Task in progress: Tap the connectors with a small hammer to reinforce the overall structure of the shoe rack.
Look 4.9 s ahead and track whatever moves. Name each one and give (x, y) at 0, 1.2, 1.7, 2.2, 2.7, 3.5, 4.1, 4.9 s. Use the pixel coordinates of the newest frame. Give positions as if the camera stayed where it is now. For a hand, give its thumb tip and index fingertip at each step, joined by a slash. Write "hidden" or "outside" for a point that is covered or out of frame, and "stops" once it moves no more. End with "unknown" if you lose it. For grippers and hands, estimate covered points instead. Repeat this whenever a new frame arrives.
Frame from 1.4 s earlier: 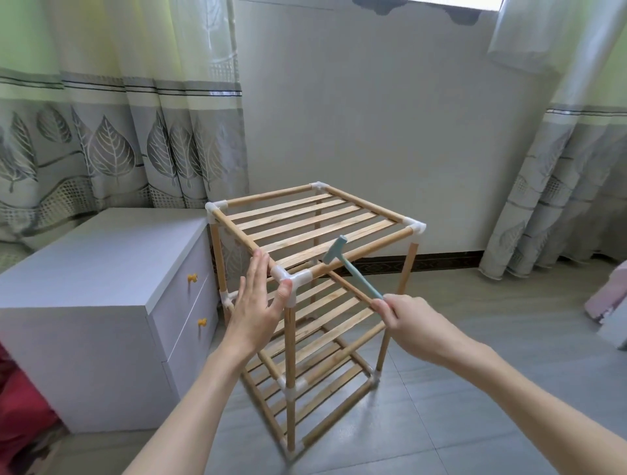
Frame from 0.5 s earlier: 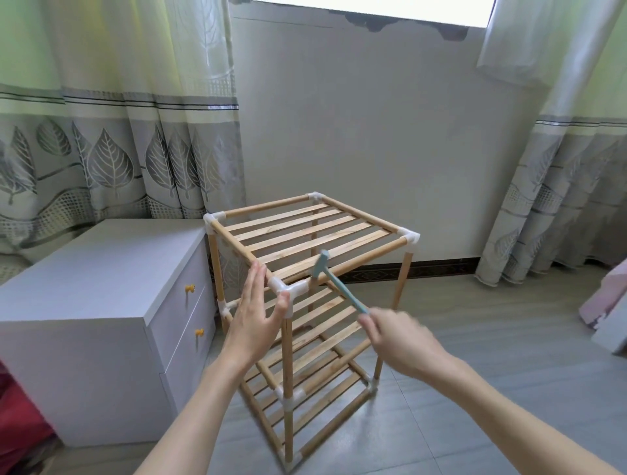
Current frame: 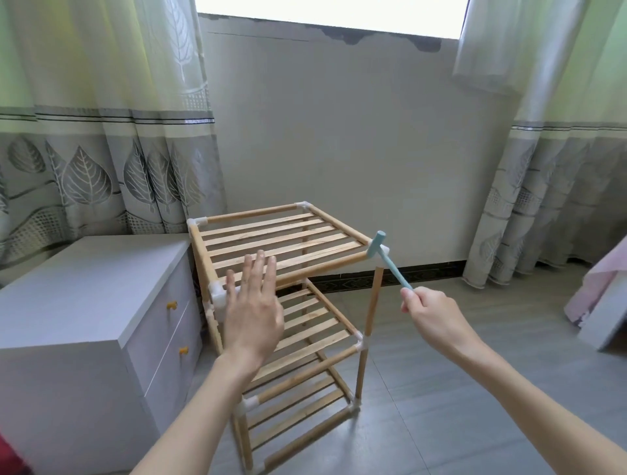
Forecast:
small teal hammer: (388, 261) (400, 226) (429, 184) (373, 282) (388, 257) (424, 267) (358, 284) (344, 274)
left hand: (274, 294)/(269, 250) (259, 292)/(266, 277) (258, 292)/(266, 277) (256, 292)/(265, 277) (257, 291)/(266, 277) (357, 286)/(354, 276) (283, 267)/(287, 291) (304, 315)/(287, 278)
right hand: (403, 284)/(402, 312) (402, 278)/(407, 305) (438, 239)/(440, 275) (406, 287)/(414, 313) (413, 283)/(426, 307) (444, 297)/(446, 326) (388, 313)/(388, 342) (364, 298)/(366, 316)

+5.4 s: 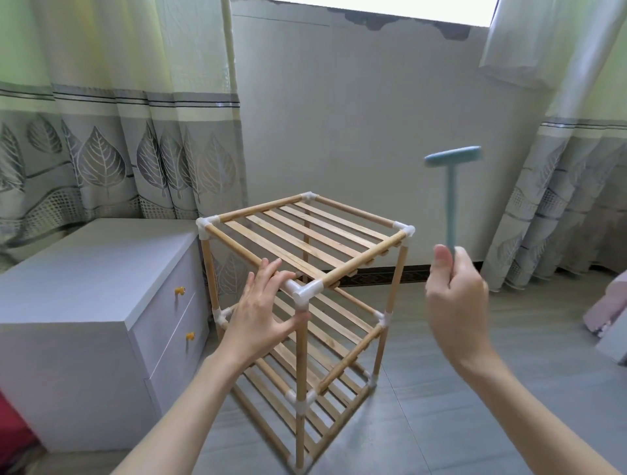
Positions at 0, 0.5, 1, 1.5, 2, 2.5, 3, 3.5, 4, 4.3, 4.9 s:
wooden three-tier shoe rack: (304, 311) (303, 311) (303, 311) (304, 309) (304, 300) (305, 302) (305, 303) (307, 316) (298, 310) (294, 312) (292, 321)
small teal hammer: (452, 191) (381, 254) (362, 287) (359, 346) (341, 389) (366, 346) (342, 390) (371, 393) (384, 385) (386, 396) (380, 415)
left hand: (310, 313)/(298, 271) (309, 312)/(298, 272) (312, 312)/(298, 270) (303, 385)/(298, 359) (304, 365)/(305, 358) (305, 366)/(306, 356) (304, 368)/(307, 355) (253, 378)/(262, 372) (309, 413)/(307, 372) (302, 413)/(307, 390) (281, 433)/(298, 400)
right hand: (424, 249)/(421, 279) (405, 273)/(401, 299) (394, 306)/(392, 326) (372, 377)/(372, 399) (358, 414)/(360, 429) (364, 391)/(362, 411) (356, 417)/(360, 440) (382, 427)/(381, 454) (398, 418)/(397, 437) (397, 435)/(397, 458) (394, 452)/(399, 469)

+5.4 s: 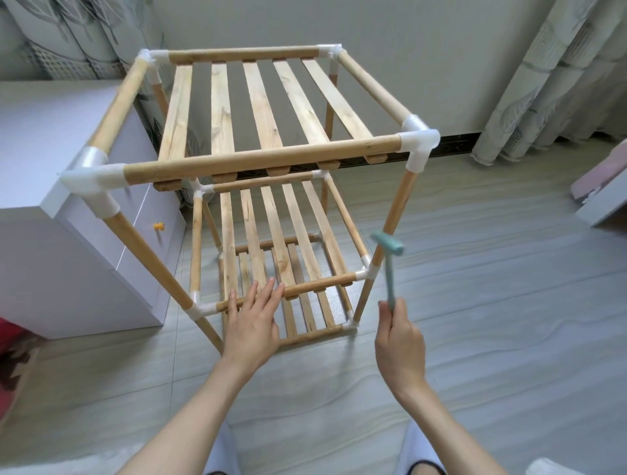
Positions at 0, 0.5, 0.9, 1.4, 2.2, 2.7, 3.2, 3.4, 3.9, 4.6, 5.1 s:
wooden three-tier shoe rack: (263, 196) (265, 196) (263, 197) (264, 195) (361, 207) (370, 209) (372, 208) (370, 210) (370, 207) (357, 209) (348, 207)
small teal hammer: (389, 267) (369, 266) (381, 256) (450, 231) (346, 278) (347, 289) (331, 303) (346, 282) (335, 316) (420, 298) (419, 309)
left hand: (268, 314)/(278, 275) (270, 312)/(278, 271) (271, 312)/(277, 271) (270, 354)/(276, 298) (261, 326)/(265, 279) (276, 304)/(274, 303) (275, 304)/(272, 302) (275, 305)/(273, 303) (277, 302)/(273, 298) (329, 349)/(343, 301) (308, 338)/(329, 290)
right hand: (378, 302)/(380, 320) (376, 298)/(374, 314) (379, 297)/(381, 307) (418, 257)/(399, 259) (345, 316)/(334, 326) (350, 327)/(341, 344) (355, 325)/(349, 342) (352, 320)/(344, 337) (355, 340)/(346, 356) (437, 324)/(426, 348) (436, 334)/(423, 356)

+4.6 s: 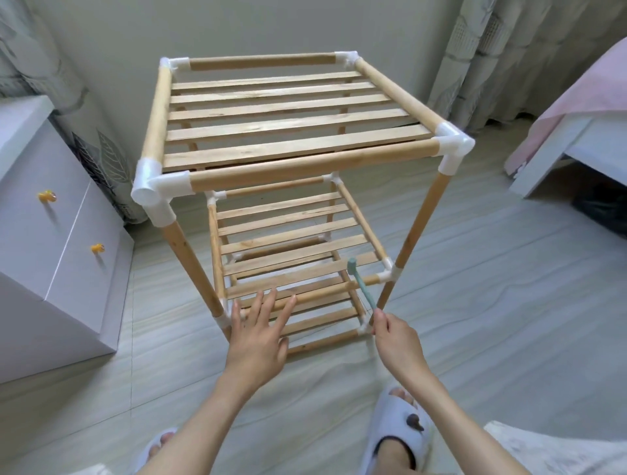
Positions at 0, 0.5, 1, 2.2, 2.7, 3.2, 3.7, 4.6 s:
wooden three-tier shoe rack: (294, 206) (284, 204) (283, 205) (281, 203) (259, 204) (252, 205) stops
small teal hammer: (361, 283) (361, 294) (404, 225) (422, 225) (299, 257) (307, 236) (286, 312) (309, 262)
left hand: (284, 346)/(291, 297) (261, 339)/(276, 289) (264, 328)/(274, 283) (231, 359)/(238, 304) (218, 301)/(226, 265) (273, 309)/(268, 308) (250, 318)/(248, 320) (244, 316)/(242, 315)
right hand: (377, 306)/(370, 330) (377, 315)/(369, 338) (407, 273)/(395, 299) (408, 258)/(386, 261) (314, 286)/(301, 308) (327, 267)/(318, 289) (311, 329)/(307, 351) (313, 303)/(299, 325)

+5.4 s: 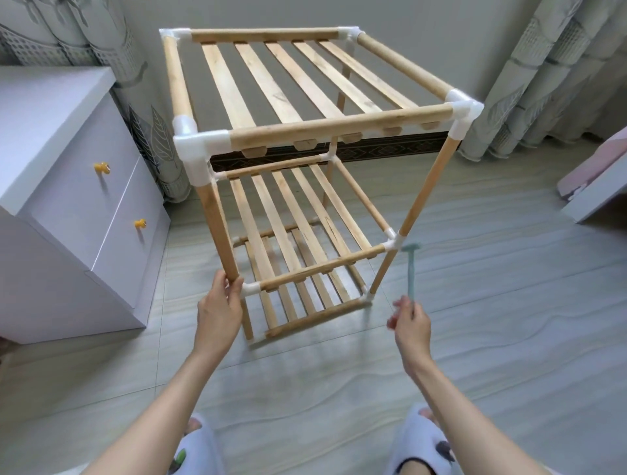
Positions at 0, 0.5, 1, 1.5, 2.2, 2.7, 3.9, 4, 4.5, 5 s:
wooden three-tier shoe rack: (309, 186) (309, 177) (317, 163) (305, 195) (281, 246) (305, 267) (325, 256) stops
small teal hammer: (410, 269) (427, 194) (470, 115) (360, 110) (249, 226) (279, 244) (393, 230) (336, 296) (344, 269) (375, 219)
left hand: (239, 276)/(239, 283) (230, 258)/(234, 264) (240, 240)/(242, 242) (253, 287)/(258, 288) (251, 319)/(262, 311) (206, 332)/(151, 293) (230, 325)/(252, 276) (230, 326)/(252, 277) (231, 321)/(253, 275) (234, 318)/(253, 272)
right hand: (405, 296)/(390, 306) (418, 216)/(396, 223) (457, 151)/(431, 164) (371, 154)/(370, 183) (276, 248)/(288, 256) (303, 269)/(312, 281) (383, 285)/(379, 299) (358, 325)/(362, 338) (366, 297)/(361, 318) (388, 280)/(377, 301)

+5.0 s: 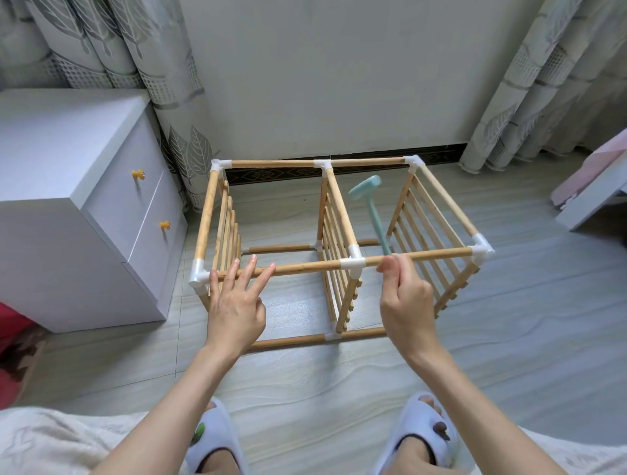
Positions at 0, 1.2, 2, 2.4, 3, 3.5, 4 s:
small teal hammer: (373, 211) (341, 265) (453, 205) (468, 207) (366, 228) (420, 201) (491, 241)
left hand: (253, 301)/(270, 261) (268, 283)/(271, 267) (268, 297)/(270, 271) (267, 296)/(270, 269) (263, 301)/(270, 268) (260, 305)/(271, 267) (306, 276)/(307, 253)
right hand: (384, 259)/(375, 278) (363, 285)/(370, 302) (458, 257)/(443, 277) (448, 254)/(439, 276) (383, 238)/(381, 258) (431, 231)/(424, 255) (506, 265)/(495, 281)

